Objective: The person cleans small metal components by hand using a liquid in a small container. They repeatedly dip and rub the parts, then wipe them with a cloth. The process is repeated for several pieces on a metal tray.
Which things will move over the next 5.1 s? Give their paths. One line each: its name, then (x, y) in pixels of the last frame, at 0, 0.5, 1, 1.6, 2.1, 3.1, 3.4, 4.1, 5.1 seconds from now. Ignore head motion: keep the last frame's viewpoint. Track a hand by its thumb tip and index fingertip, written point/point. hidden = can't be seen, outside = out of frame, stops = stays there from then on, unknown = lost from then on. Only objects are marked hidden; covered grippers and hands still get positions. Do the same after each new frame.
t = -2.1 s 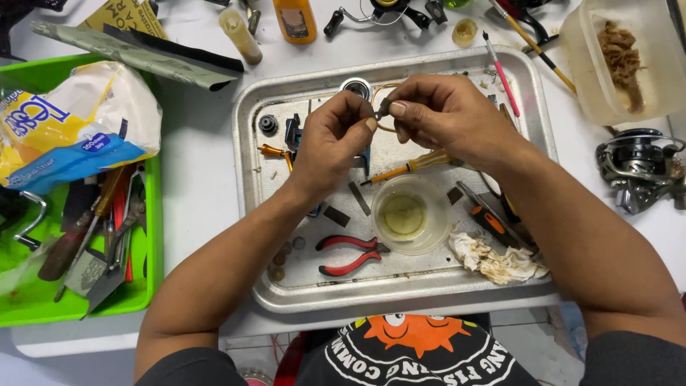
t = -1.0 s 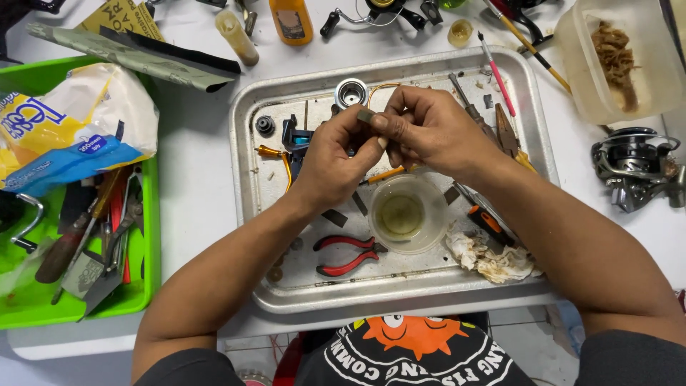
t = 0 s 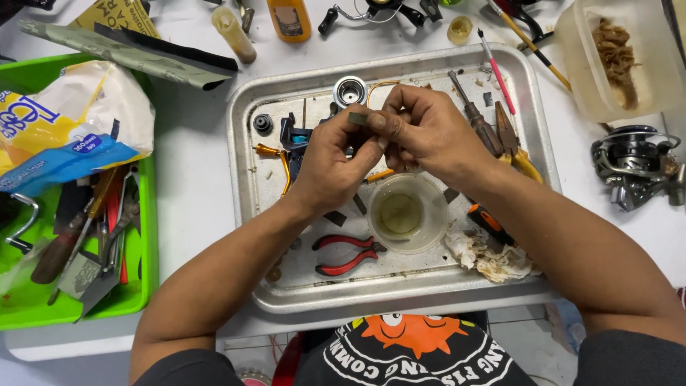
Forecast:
small dark sandpaper strip: (359, 118) (378, 105) (372, 113) (375, 118) (373, 118) (375, 122) (372, 122) (380, 121) (374, 126)
tiny metal reel part: hidden (370, 111) (374, 123) (373, 123) (374, 125) (376, 129) (375, 130) (376, 122) (374, 131)
left hand: (385, 138)/(392, 135) (367, 117)/(360, 122) (385, 131)/(388, 129) (377, 127)/(379, 123) (386, 134)/(389, 132) (388, 139)/(390, 137) (387, 137)/(388, 136) (372, 128)/(374, 129) (374, 139)/(374, 142)
right hand: (372, 117)/(382, 131) (383, 108)/(390, 112) (378, 115)/(378, 125) (378, 119)/(377, 124) (377, 119)/(381, 127) (376, 123)/(378, 132) (378, 123)/(381, 132) (382, 121)/(377, 127) (375, 128)/(377, 137)

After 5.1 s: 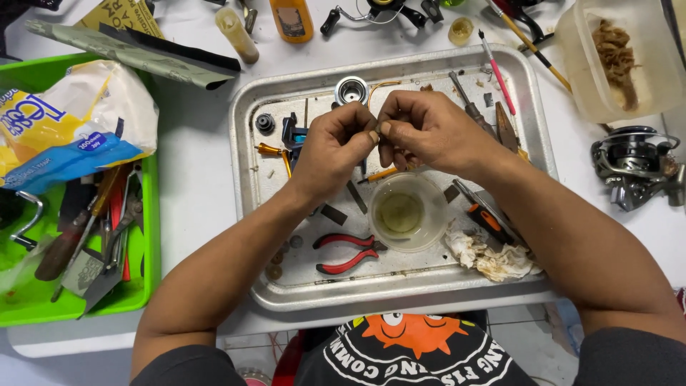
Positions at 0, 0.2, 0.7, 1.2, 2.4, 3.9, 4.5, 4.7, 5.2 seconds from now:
left hand: (375, 138)/(375, 141) (374, 142)/(376, 143) (376, 134)/(378, 131) (379, 140)/(380, 137) (369, 123)/(374, 120) (380, 129)/(385, 127) (376, 132)/(380, 129) (375, 129)/(380, 127) (382, 131)/(388, 129)
right hand: (376, 127)/(378, 136) (380, 128)/(378, 137) (379, 123)/(381, 137) (385, 132)/(384, 133) (382, 116)/(386, 123) (382, 121)/(385, 132) stops

